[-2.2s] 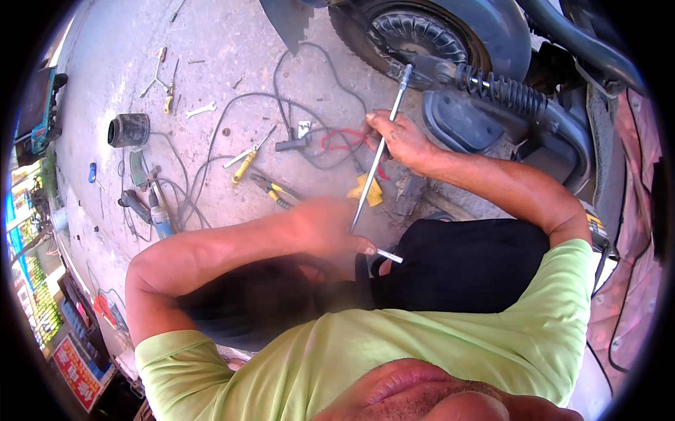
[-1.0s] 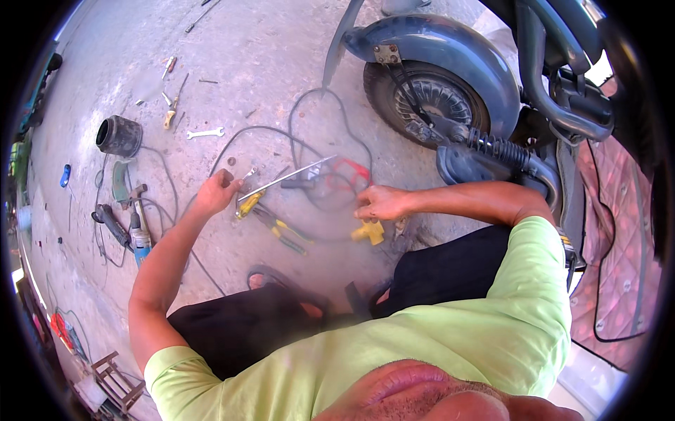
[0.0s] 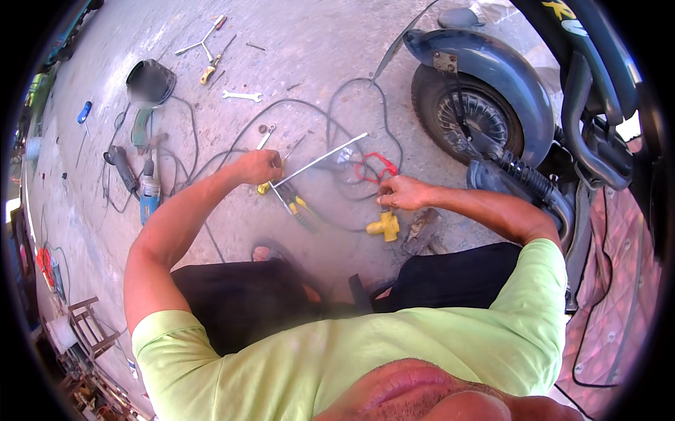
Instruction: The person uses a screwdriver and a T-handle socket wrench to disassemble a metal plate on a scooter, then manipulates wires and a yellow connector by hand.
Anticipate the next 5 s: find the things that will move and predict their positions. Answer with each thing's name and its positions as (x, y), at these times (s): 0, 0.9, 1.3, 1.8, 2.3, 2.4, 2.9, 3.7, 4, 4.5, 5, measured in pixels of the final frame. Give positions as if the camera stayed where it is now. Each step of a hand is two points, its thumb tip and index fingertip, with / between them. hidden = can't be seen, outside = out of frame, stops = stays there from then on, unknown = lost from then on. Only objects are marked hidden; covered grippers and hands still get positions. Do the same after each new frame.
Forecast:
right hand: (379, 202)/(384, 202) (377, 208)/(365, 190) (379, 204)/(375, 194) (384, 199)/(388, 199) (385, 198)/(389, 199) (384, 199)/(389, 199) (470, 53)/(483, 32) (471, 48)/(487, 30) (398, 148)/(397, 131) (386, 195)/(388, 184) (381, 194)/(382, 186)

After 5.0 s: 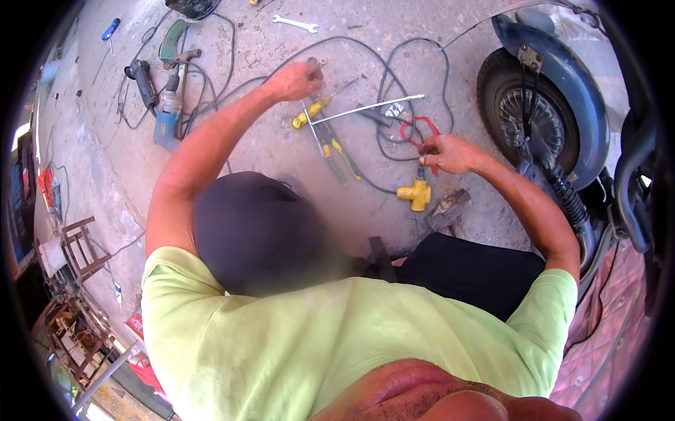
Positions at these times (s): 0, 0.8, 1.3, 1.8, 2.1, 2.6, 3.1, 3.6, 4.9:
handful of small dark bolts and nuts: hidden hidden (329, 82) hidden hidden hidden hidden (354, 80) hidden
left hand: (318, 86)/(316, 76) (311, 96)/(309, 93) (330, 91)/(328, 85) (333, 85)/(331, 81) (330, 62)/(332, 65) (344, 80)/(342, 79) (359, 81)/(357, 74) (354, 76)/(356, 77) (467, 90)/(475, 75)
right hand: (424, 161)/(424, 153) (429, 172)/(429, 165) (443, 135)/(440, 124) (422, 185)/(420, 178) (425, 171)/(422, 168) (425, 171)/(422, 169) (425, 173)/(421, 171) (423, 169)/(419, 164) (398, 67)/(398, 63)

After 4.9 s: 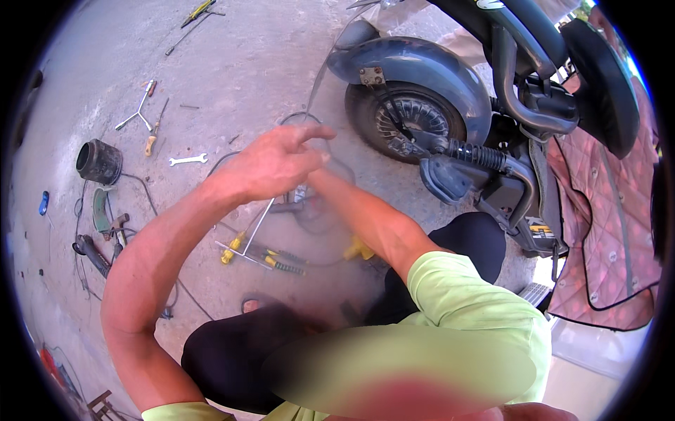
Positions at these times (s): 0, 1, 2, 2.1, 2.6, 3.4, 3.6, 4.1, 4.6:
T-handle socket wrench: (262, 218) (262, 218) (252, 207) (232, 208) (212, 220) (215, 205) (208, 204) (205, 185) (190, 197)
yellow-handled screwdriver: (233, 248) (233, 248) (233, 248) (230, 255) (217, 278) (184, 257) (183, 251) (180, 237) (204, 255)
silver combination wrench: (208, 209) (208, 209) (208, 209) (208, 209) (207, 214) hidden hidden hidden (190, 223)
handful of small dark bolts and nuts: hidden (284, 161) (301, 153) (300, 153) hidden hidden hidden hidden hidden
left hand: (316, 154)/(320, 131) (284, 157)/(276, 150) (238, 236)/(236, 227) (229, 236)/(225, 229) (224, 234)/(222, 237) (214, 221)/(208, 215) (209, 220)/(202, 213) (211, 194)/(201, 190) (197, 212)/(205, 203)
right hand: (274, 151)/(273, 148) (282, 139)/(270, 143) (291, 135)/(290, 144) (290, 138)/(289, 147) (282, 187)/(291, 184) (275, 190)/(287, 192) stops

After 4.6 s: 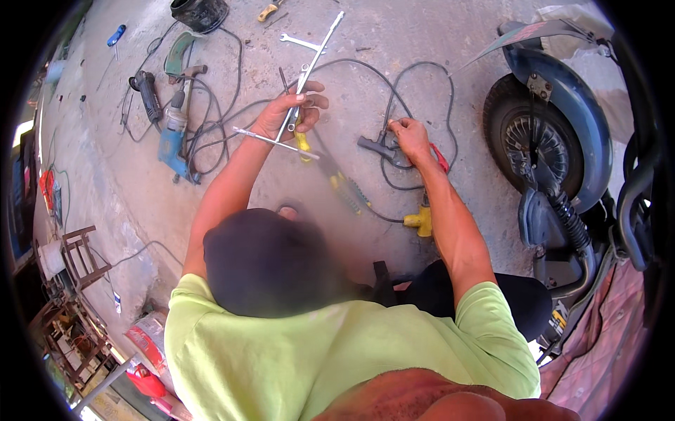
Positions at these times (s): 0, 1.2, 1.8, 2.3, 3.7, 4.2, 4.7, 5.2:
T-handle socket wrench: (306, 78) (315, 117) (326, 115) (317, 117) (315, 116) (311, 114) (318, 120) (244, 115)
yellow-handled screwdriver: (302, 141) (313, 173) (316, 175) (312, 174) (310, 182) (325, 177) (314, 178) hidden
silver combination wrench: (297, 101) (317, 133) (326, 127) (319, 127) (314, 129) (317, 120) (325, 124) hidden
black T-shaped tool: (377, 147) (328, 154) (329, 163) (326, 162) (317, 173) (320, 165) (318, 168) (245, 164)
small silver metal plate: hidden (397, 140) (366, 135) (338, 131) (330, 136) (326, 136) hidden hidden
handful of small dark bolts and nuts: hidden hidden hidden hidden (404, 127) (351, 155) (348, 165) (351, 159)
left hand: (305, 96)/(317, 92) (325, 122)/(324, 134) (336, 130)/(339, 135) (330, 129)/(329, 133) (321, 135)/(324, 133) (326, 123)/(335, 127) (334, 141)/(337, 143) (252, 127)/(246, 128)
right hand: (389, 122)/(394, 129) (399, 142)/(401, 130) (373, 118)/(377, 121) (379, 154)/(380, 146) (402, 113)/(396, 116) (340, 138)/(341, 143) (333, 145)/(333, 154) (339, 142)/(335, 148)

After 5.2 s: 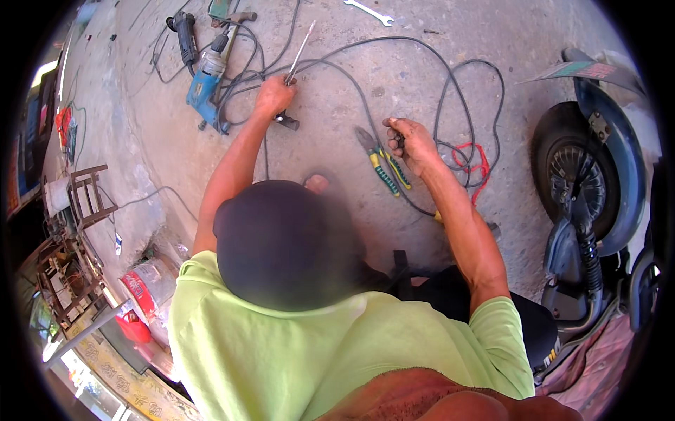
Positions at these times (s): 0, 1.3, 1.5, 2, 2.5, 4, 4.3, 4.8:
T-handle socket wrench: (293, 69) (279, 52) (269, 54) (277, 56) (284, 62) (280, 56) (282, 62) (284, 62)
silver combination wrench: hidden (281, 64) (270, 64) (278, 76) (284, 81) hidden hidden hidden
black T-shaped tool: (286, 121) (297, 95) (285, 94) (287, 102) (292, 105) hidden hidden hidden
handful of small dark bolts and nuts: (400, 141) (418, 124) (419, 114) (472, 109) (563, 112) hidden hidden hidden
left hand: (298, 84)/(292, 84) (287, 65)/(291, 65) (279, 62)/(280, 63) (284, 70)/(285, 74) (292, 76)/(292, 79) stops
right hand: (392, 120)/(385, 125) (409, 101)/(400, 107) (413, 97)/(403, 98) (458, 96)/(454, 112) (551, 82)/(533, 81) unknown

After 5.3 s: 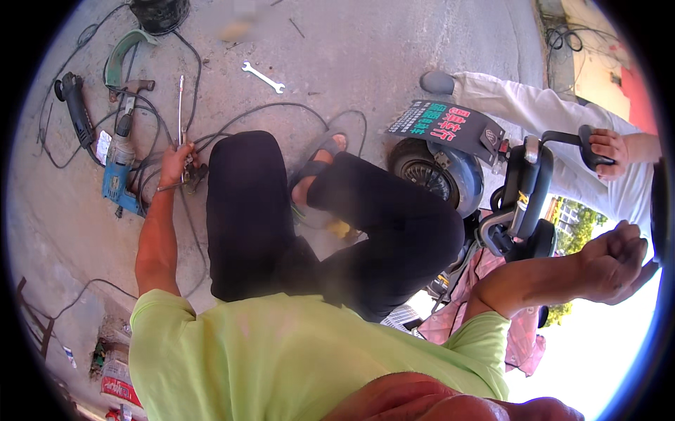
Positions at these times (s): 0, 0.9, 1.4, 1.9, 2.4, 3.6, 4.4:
T-handle socket wrench: (180, 128) (181, 128) (180, 128) (179, 127) (182, 121) (270, 68) (256, 28)
yellow-handled screwdriver: hidden (189, 185) (188, 183) (187, 181) (186, 180) (210, 83) (199, 61)
left hand: (190, 143)/(191, 148) (192, 145)/(192, 148) (192, 144)/(192, 148) (192, 145)/(192, 148) (196, 143)/(194, 146) (249, 80)/(251, 77) (237, 43)/(234, 43)
right hand: (638, 235)/(655, 228) (417, 183)/(404, 129) (422, 187)/(410, 138) (420, 178)/(409, 134) (435, 178)/(424, 131) (471, 206)/(463, 160) (472, 202)/(464, 160)

